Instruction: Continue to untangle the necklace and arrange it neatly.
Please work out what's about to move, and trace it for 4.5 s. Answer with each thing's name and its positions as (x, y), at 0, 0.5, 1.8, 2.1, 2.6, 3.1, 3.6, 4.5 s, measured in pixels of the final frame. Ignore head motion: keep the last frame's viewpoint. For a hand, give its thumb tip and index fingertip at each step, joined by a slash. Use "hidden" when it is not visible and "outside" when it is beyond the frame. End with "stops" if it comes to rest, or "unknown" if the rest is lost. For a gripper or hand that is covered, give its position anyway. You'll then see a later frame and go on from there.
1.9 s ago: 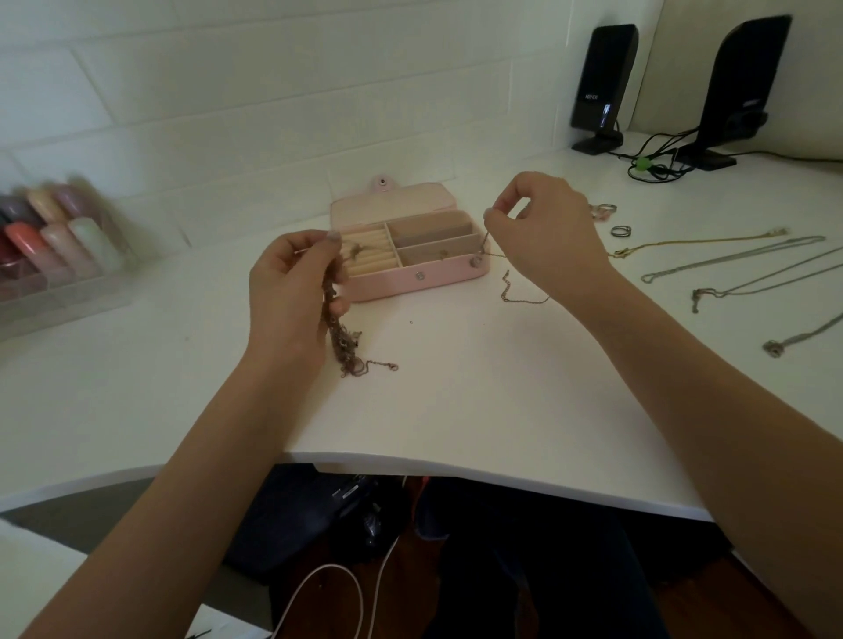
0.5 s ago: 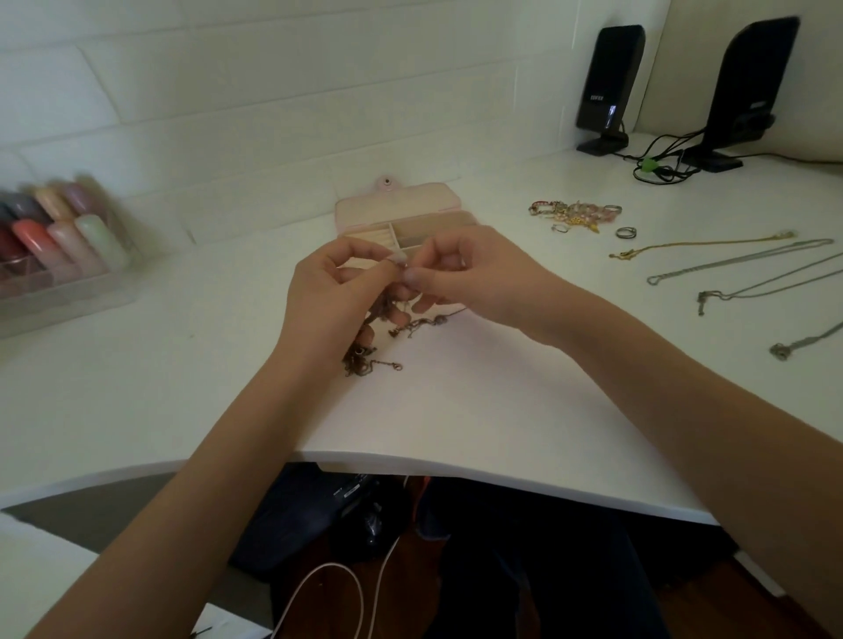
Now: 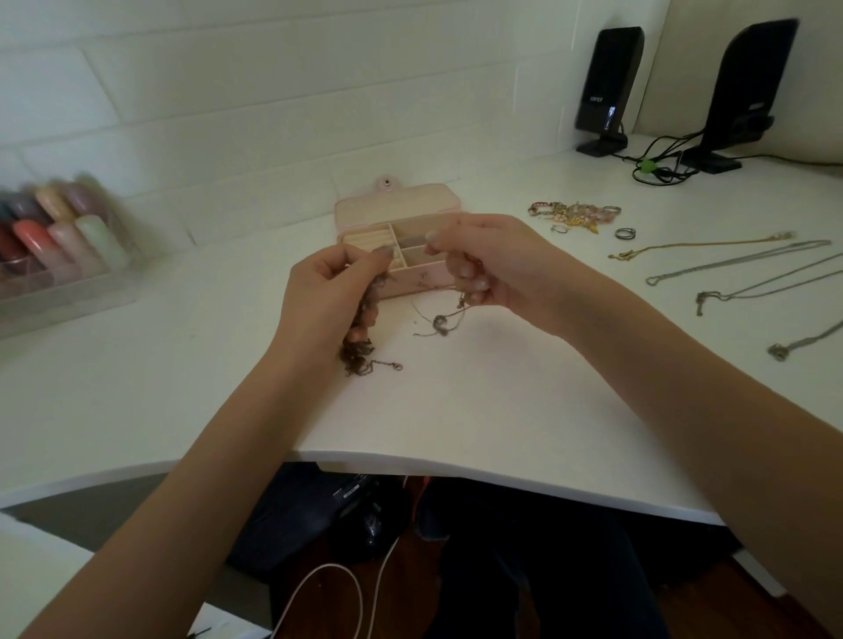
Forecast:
tangled bunch of necklaces: (375, 316) (375, 316) (385, 320) (381, 323) (378, 328) (374, 330) (368, 341) (392, 315)
left hand: (390, 251)/(379, 276) (405, 251)/(402, 283) (407, 252)/(400, 267) (396, 252)/(400, 266) (372, 250)/(372, 262) (386, 268)/(398, 233) (298, 194)/(373, 259) (399, 242)/(396, 274)
right hand: (427, 241)/(430, 254) (436, 210)/(437, 229) (418, 239)/(432, 255) (417, 239)/(418, 269) (433, 208)/(442, 237) (449, 198)/(434, 222) (424, 273)/(428, 267) (452, 201)/(468, 244)

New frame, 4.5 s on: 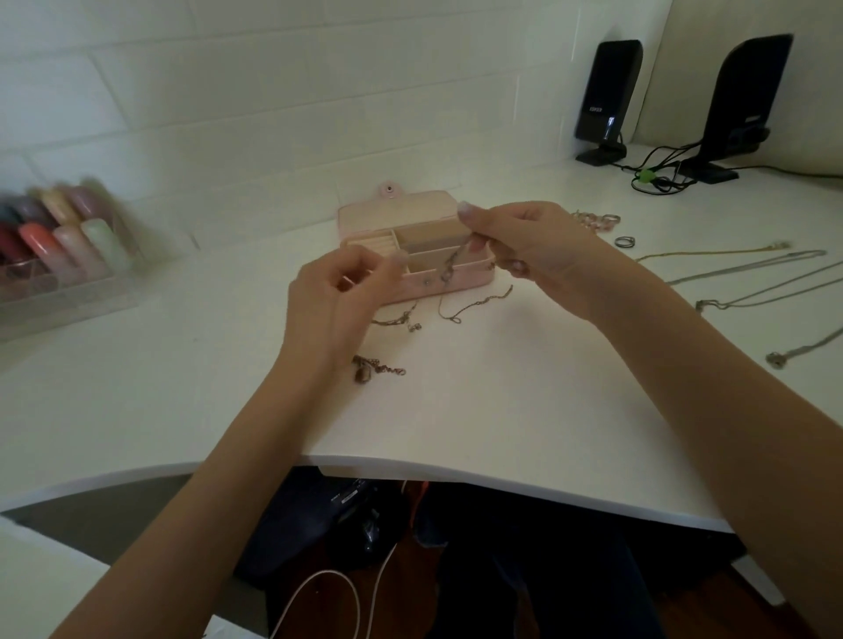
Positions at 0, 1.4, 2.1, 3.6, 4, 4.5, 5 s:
tangled bunch of necklaces: (395, 320) (381, 320) (400, 326) (418, 323) stops
left hand: (403, 249)/(399, 280) (397, 256)/(384, 218) (421, 295)/(384, 216) (424, 277)/(421, 274) (432, 286)/(427, 282) (406, 270)/(413, 276) (410, 289)/(405, 279)
right hand: (455, 209)/(471, 251) (450, 229)/(456, 270) (450, 233)/(447, 247) (417, 282)/(435, 281) (417, 295)/(438, 297) (413, 278)/(422, 282) (407, 278)/(407, 282)

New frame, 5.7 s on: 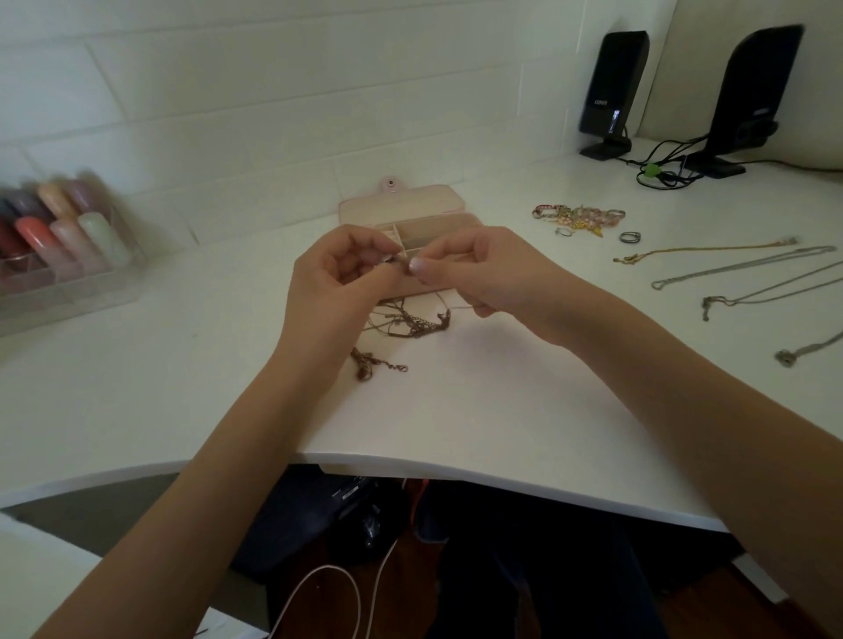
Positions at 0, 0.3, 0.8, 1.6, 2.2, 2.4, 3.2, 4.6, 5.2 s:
left hand: (402, 267)/(397, 252) (420, 274)/(406, 260) (406, 280)/(405, 261) (399, 280)/(399, 279) (407, 266)/(399, 253) (401, 261)/(398, 243) (406, 262)/(410, 268) (372, 235)/(373, 238) (414, 265)/(414, 258)
right hand: (411, 263)/(413, 274) (424, 244)/(425, 263) (430, 244)/(427, 263) (399, 286)/(409, 292) (426, 254)/(430, 260) (425, 256)/(430, 264) (422, 246)/(427, 268) (430, 250)/(431, 258) (447, 214)/(450, 223)

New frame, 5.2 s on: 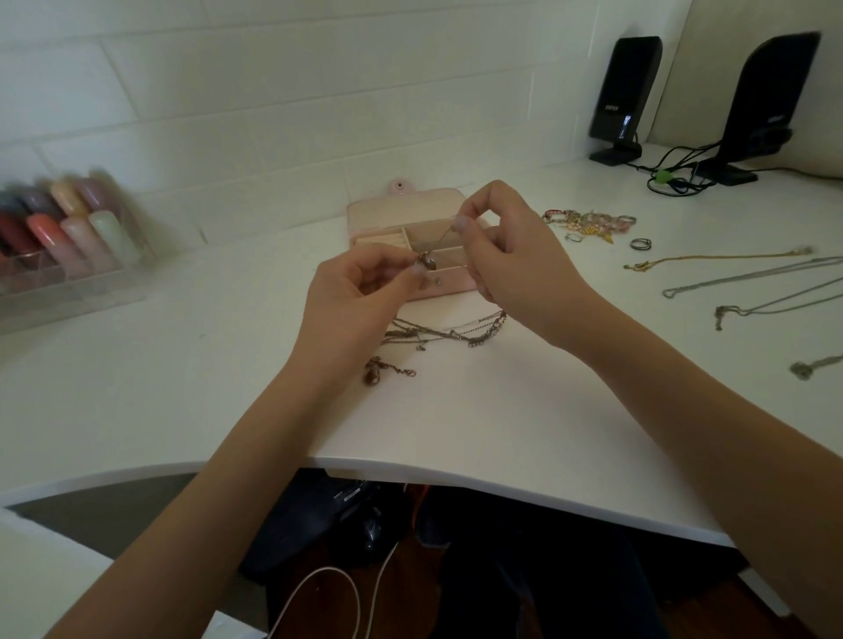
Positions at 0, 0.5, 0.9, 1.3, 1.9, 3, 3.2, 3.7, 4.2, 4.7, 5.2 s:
left hand: (424, 269)/(425, 261) (421, 262)/(433, 272) (420, 264)/(427, 284) (416, 285)/(415, 301) (419, 277)/(414, 296) (432, 281)/(427, 292) (426, 277)/(425, 290) (461, 276)/(443, 291) (438, 275)/(439, 284) (425, 285)/(421, 293) (399, 273)/(415, 277)
right hand: (458, 218)/(461, 227) (428, 255)/(417, 243) (431, 258)/(433, 262) (447, 234)/(442, 249) (421, 278)/(423, 290) (435, 246)/(420, 277) (454, 221)/(442, 253) (470, 205)/(466, 229) (466, 215)/(454, 243) (482, 205)/(462, 239) (473, 205)/(469, 236)

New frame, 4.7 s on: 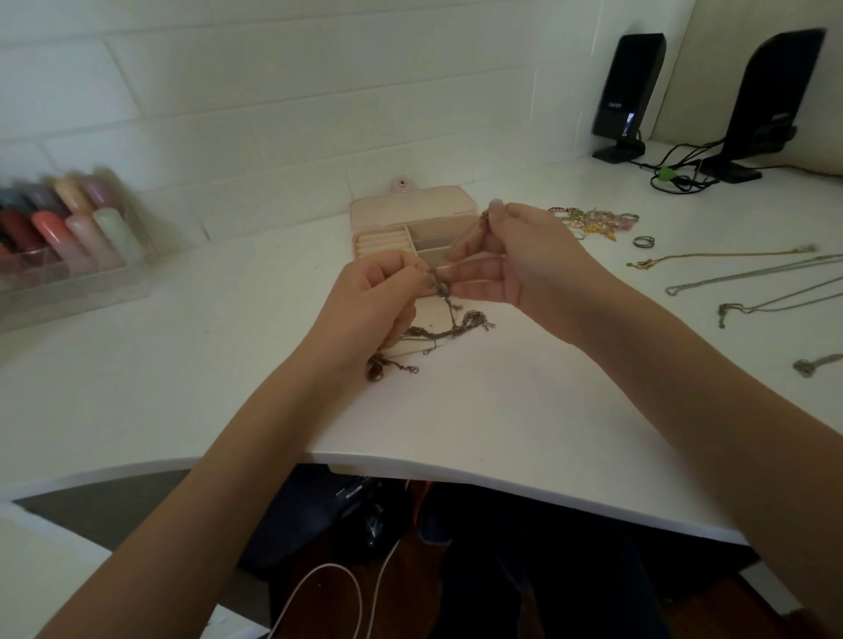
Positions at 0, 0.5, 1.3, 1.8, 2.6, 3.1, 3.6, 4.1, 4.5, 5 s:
tangled bunch of necklaces: (440, 329) (442, 333) (438, 330) (432, 332) (422, 328) (434, 325) (425, 325) (441, 332) (467, 349) (434, 332)
left hand: (428, 282)/(425, 290) (402, 270)/(418, 274) (447, 278)/(446, 287) (417, 256)/(418, 271) (385, 265)/(401, 231) (397, 273)/(408, 234) (356, 238)/(331, 200) (400, 279)/(396, 229) (484, 329)/(494, 310) (462, 278)/(439, 273)
right hand: (485, 202)/(466, 236) (477, 203)/(472, 234) (475, 184)/(469, 208) (431, 295)/(428, 299) (442, 264)/(444, 272) (474, 202)/(460, 220) (455, 242)/(444, 259) (475, 181)/(454, 204) (470, 176)/(443, 190) (484, 174)/(458, 185)

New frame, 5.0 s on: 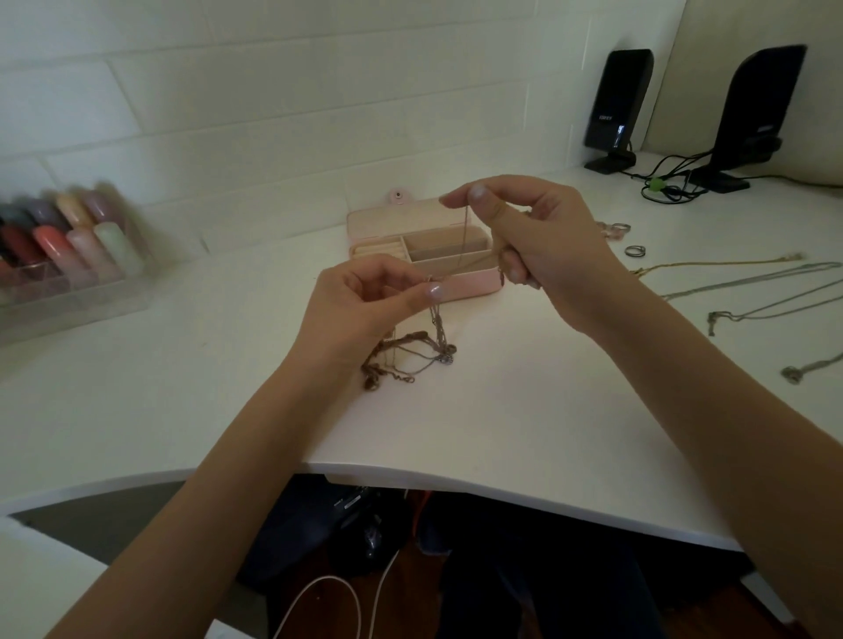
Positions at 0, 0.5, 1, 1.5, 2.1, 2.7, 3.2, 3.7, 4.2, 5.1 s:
tangled bunch of necklaces: (428, 343) (415, 344) (417, 338) (411, 338) (402, 339) (425, 305) (450, 322) (452, 316) (465, 316) (447, 321)
left hand: (455, 289)/(432, 285) (431, 297)/(416, 292) (453, 301)/(434, 298) (407, 275)/(426, 275) (388, 235)/(394, 228) (467, 232)/(461, 224) (479, 264)/(475, 256) (479, 253)/(455, 256) (472, 247)/(461, 245) (478, 245)/(464, 238)
right hand: (475, 189)/(451, 199) (501, 185)/(503, 218) (519, 147)/(492, 167) (490, 201)/(478, 230) (474, 212)/(466, 242) (492, 220)/(491, 258) (477, 260)/(468, 270) (484, 275)/(484, 282) (520, 245)/(517, 262) (472, 279)/(476, 286)

